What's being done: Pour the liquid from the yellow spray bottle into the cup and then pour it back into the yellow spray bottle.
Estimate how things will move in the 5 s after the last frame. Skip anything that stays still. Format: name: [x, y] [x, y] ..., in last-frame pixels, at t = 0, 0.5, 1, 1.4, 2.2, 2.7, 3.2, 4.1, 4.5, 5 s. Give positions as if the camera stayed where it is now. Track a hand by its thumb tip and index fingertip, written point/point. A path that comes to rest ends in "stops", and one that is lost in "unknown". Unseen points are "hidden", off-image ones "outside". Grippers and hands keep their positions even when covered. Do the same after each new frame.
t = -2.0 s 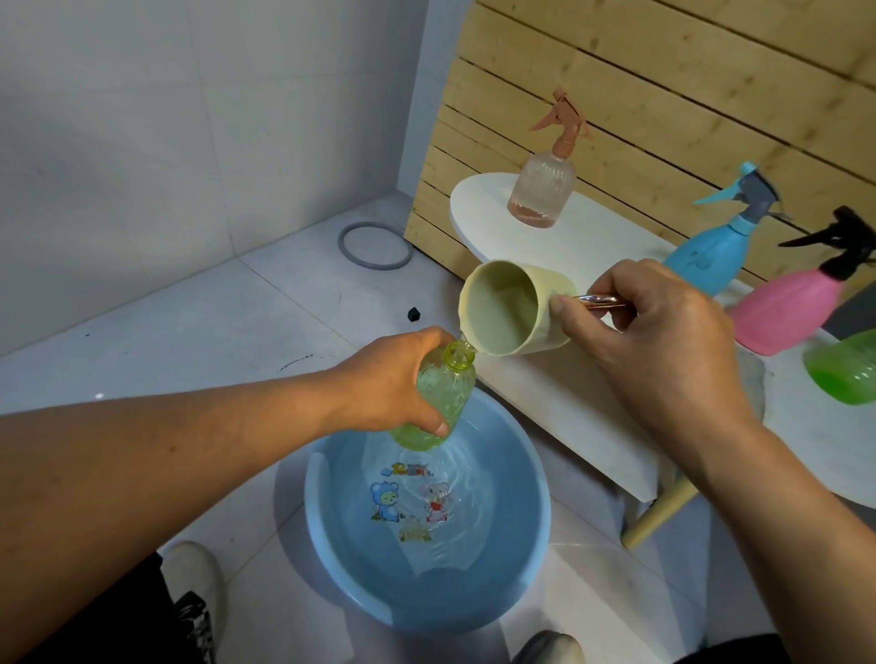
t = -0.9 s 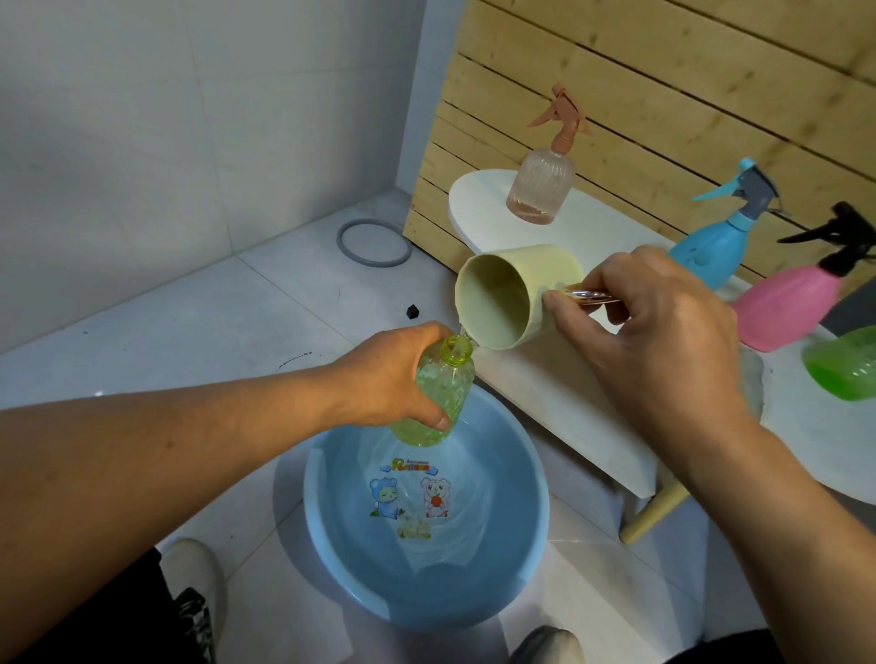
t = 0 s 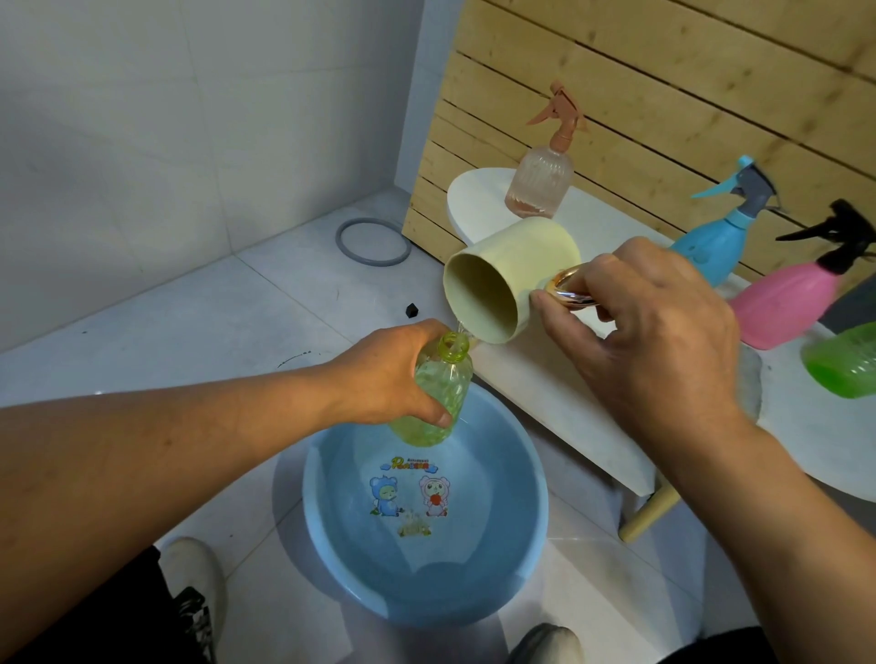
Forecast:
yellow-green translucent spray bottle body: [439, 389] [439, 383] [413, 383] [408, 399] [409, 375] [419, 321] [451, 327] [447, 338] stops
cream cup with metal ring handle: [509, 279] [501, 281] [468, 385] [463, 448] [454, 438] [526, 315] [538, 247] [529, 254] stops
left hand: [454, 422]/[460, 344] [454, 411]/[456, 331] [437, 405]/[425, 342] [429, 416]/[415, 366] [437, 390]/[424, 339] [457, 333]/[444, 271] [491, 348]/[483, 279] [485, 360]/[477, 290] [480, 358]/[469, 289] [477, 361]/[467, 291]
right hand: [548, 285]/[580, 299] [546, 280]/[577, 307] [498, 384]/[496, 404] [481, 458]/[470, 445] [481, 435]/[505, 452] [577, 301]/[593, 325] [600, 222]/[639, 257] [586, 222]/[616, 263] [583, 224]/[615, 265] [578, 227]/[608, 259]

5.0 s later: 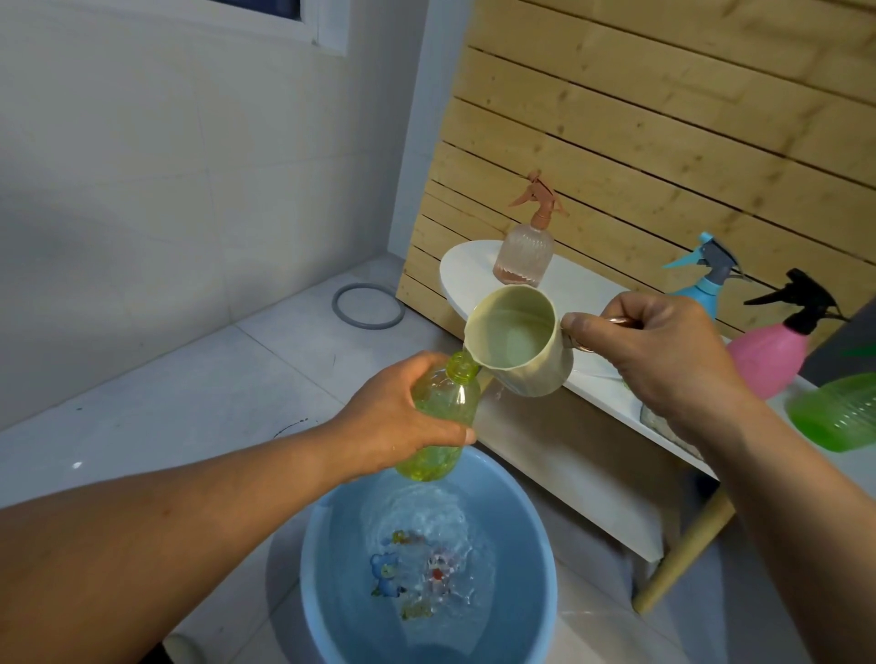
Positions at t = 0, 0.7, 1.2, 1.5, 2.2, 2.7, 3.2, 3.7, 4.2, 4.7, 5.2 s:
cream cup with metal ring handle: [520, 341] [520, 338] [521, 337] [523, 335] [525, 332] [524, 332] [522, 331] [523, 332] [521, 331] [518, 325] [514, 319]
right hand: [563, 312]/[593, 340] [563, 310]/[592, 338] [566, 308]/[604, 344] [568, 310]/[603, 345] [572, 308]/[611, 344] [569, 309]/[610, 347] [566, 310]/[607, 347] [562, 311]/[605, 345] [558, 312]/[604, 343] [550, 315]/[590, 340] [549, 314]/[587, 341]

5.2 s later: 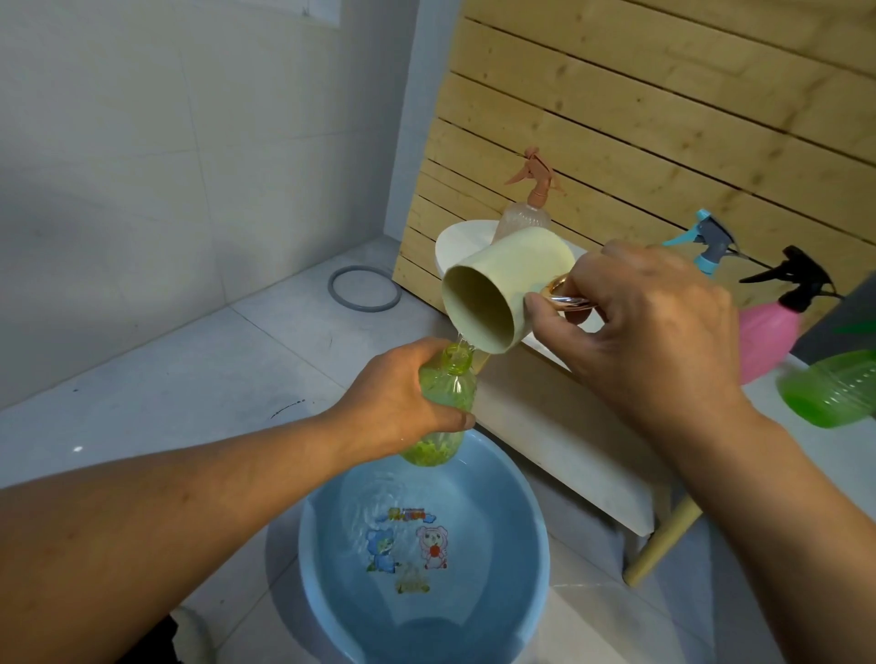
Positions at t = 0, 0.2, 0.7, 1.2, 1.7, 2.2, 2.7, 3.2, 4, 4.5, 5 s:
yellow-green translucent spray bottle body: [443, 403] [444, 402] [428, 398] [430, 417] [427, 462] [403, 497] [398, 505] [400, 504] [428, 464] [453, 407] [454, 401]
cream cup with metal ring handle: [506, 290] [506, 284] [494, 318] [459, 398] [445, 434] [448, 477] [451, 480] [448, 481] [492, 409] [523, 336] [533, 334]
left hand: [476, 422]/[464, 353] [474, 420]/[465, 355] [463, 415]/[448, 355] [460, 433]/[443, 380] [452, 479]/[439, 430] [419, 519]/[414, 476] [414, 533]/[405, 479] [414, 531]/[402, 488] [445, 494]/[437, 438] [476, 434]/[467, 367] [476, 431]/[468, 367]
right hand: [541, 285]/[578, 312] [541, 285]/[579, 310] [545, 294]/[557, 340] [475, 423]/[459, 438] [458, 453]/[442, 471] [459, 489]/[466, 499] [467, 520]/[460, 497] [466, 489]/[467, 508] [523, 410]/[542, 438] [573, 331]/[622, 363] [582, 319]/[629, 351]

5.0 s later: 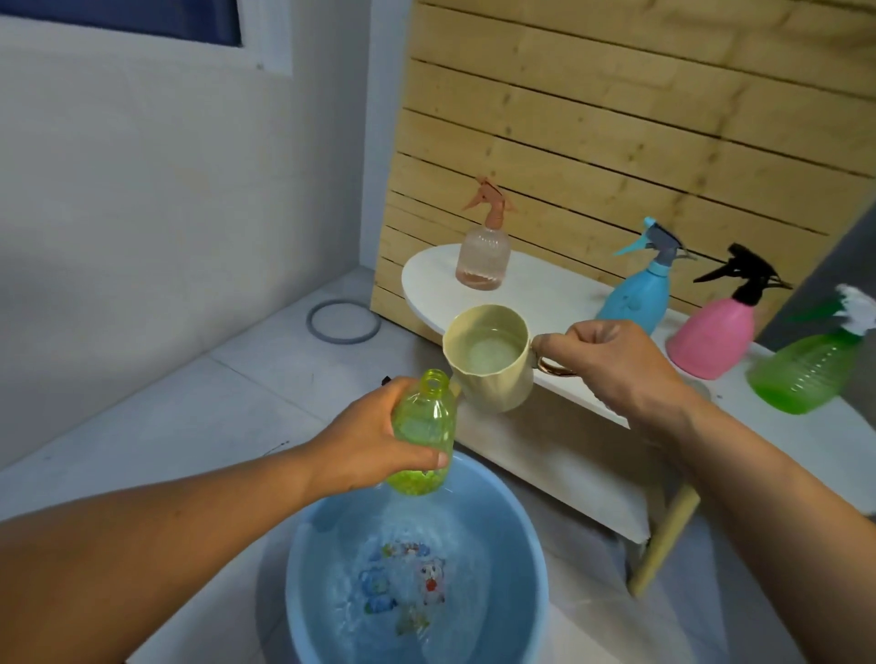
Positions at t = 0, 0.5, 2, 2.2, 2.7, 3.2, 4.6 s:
yellow-green translucent spray bottle body: [423, 431] [421, 437] [409, 442] [410, 441] [409, 442] [411, 444] [404, 428]
cream cup with metal ring handle: [490, 357] [480, 363] [466, 362] [467, 361] [465, 360] [467, 359] [456, 448]
right hand: [536, 337]/[582, 365] [522, 343]/[559, 371] [504, 339]/[541, 374] [504, 340]/[539, 374] [505, 342]/[534, 368] [507, 341]/[533, 358] [480, 427]/[490, 460]

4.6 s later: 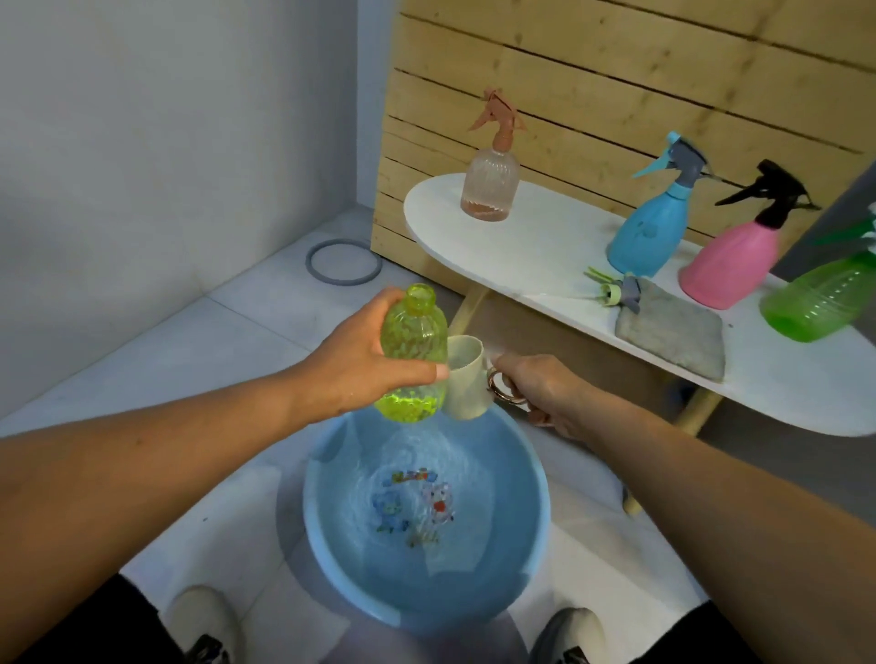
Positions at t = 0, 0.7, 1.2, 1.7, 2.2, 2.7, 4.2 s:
yellow-green translucent spray bottle body: [413, 353] [419, 344] [426, 345] [427, 346] [427, 340] [431, 338] [436, 342]
cream cup with metal ring handle: [464, 376] [466, 394] [485, 379] [543, 115] [492, 68] [467, 156] [461, 158]
left hand: [449, 371]/[431, 309] [459, 352]/[429, 293] [469, 351]/[438, 294] [471, 357]/[437, 293] [468, 351]/[437, 286] [474, 351]/[442, 288] [478, 356]/[450, 293]
right hand: [488, 356]/[499, 387] [468, 403]/[482, 405] [499, 420]/[498, 428] [563, 231]/[549, 265] [546, 152]/[533, 185] [511, 218]/[504, 249] [536, 193]/[536, 232]

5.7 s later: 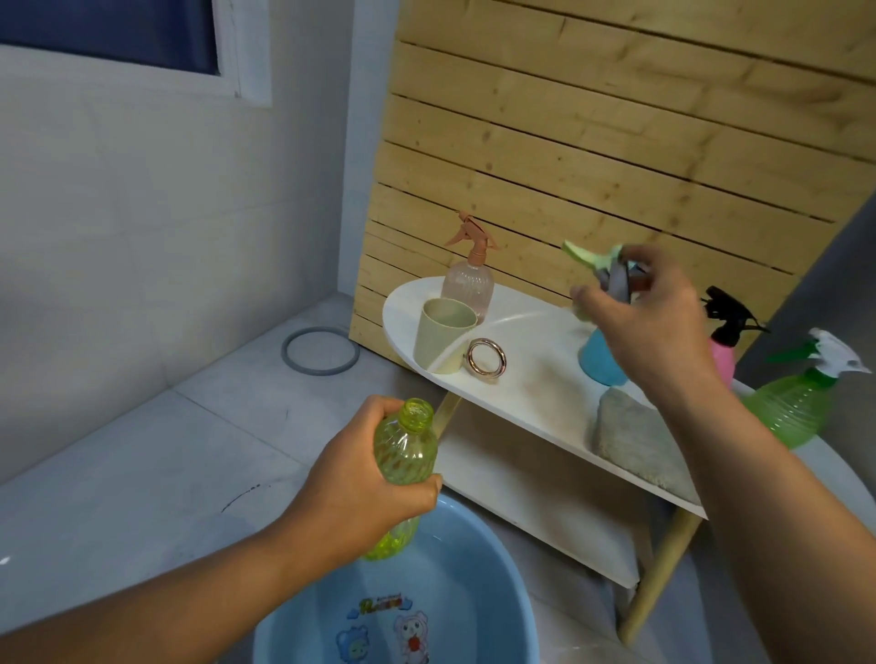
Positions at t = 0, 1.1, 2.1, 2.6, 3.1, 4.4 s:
yellow-green translucent spray bottle body: [402, 472] [399, 471] [408, 482] [418, 466] [409, 461] [415, 457]
grey and light green spray head with tube: [613, 277] [459, 310] [418, 376] [427, 351] [423, 345] [437, 347]
left hand: [443, 489]/[417, 418] [446, 477]/[416, 409] [454, 486]/[436, 406] [459, 465]/[434, 400] [455, 459]/[424, 390] [457, 460]/[432, 393]
right hand: [580, 281]/[620, 247] [439, 364]/[464, 253] [433, 413]/[404, 340] [405, 401]/[429, 335] [392, 399]/[418, 379] [399, 405]/[430, 390]

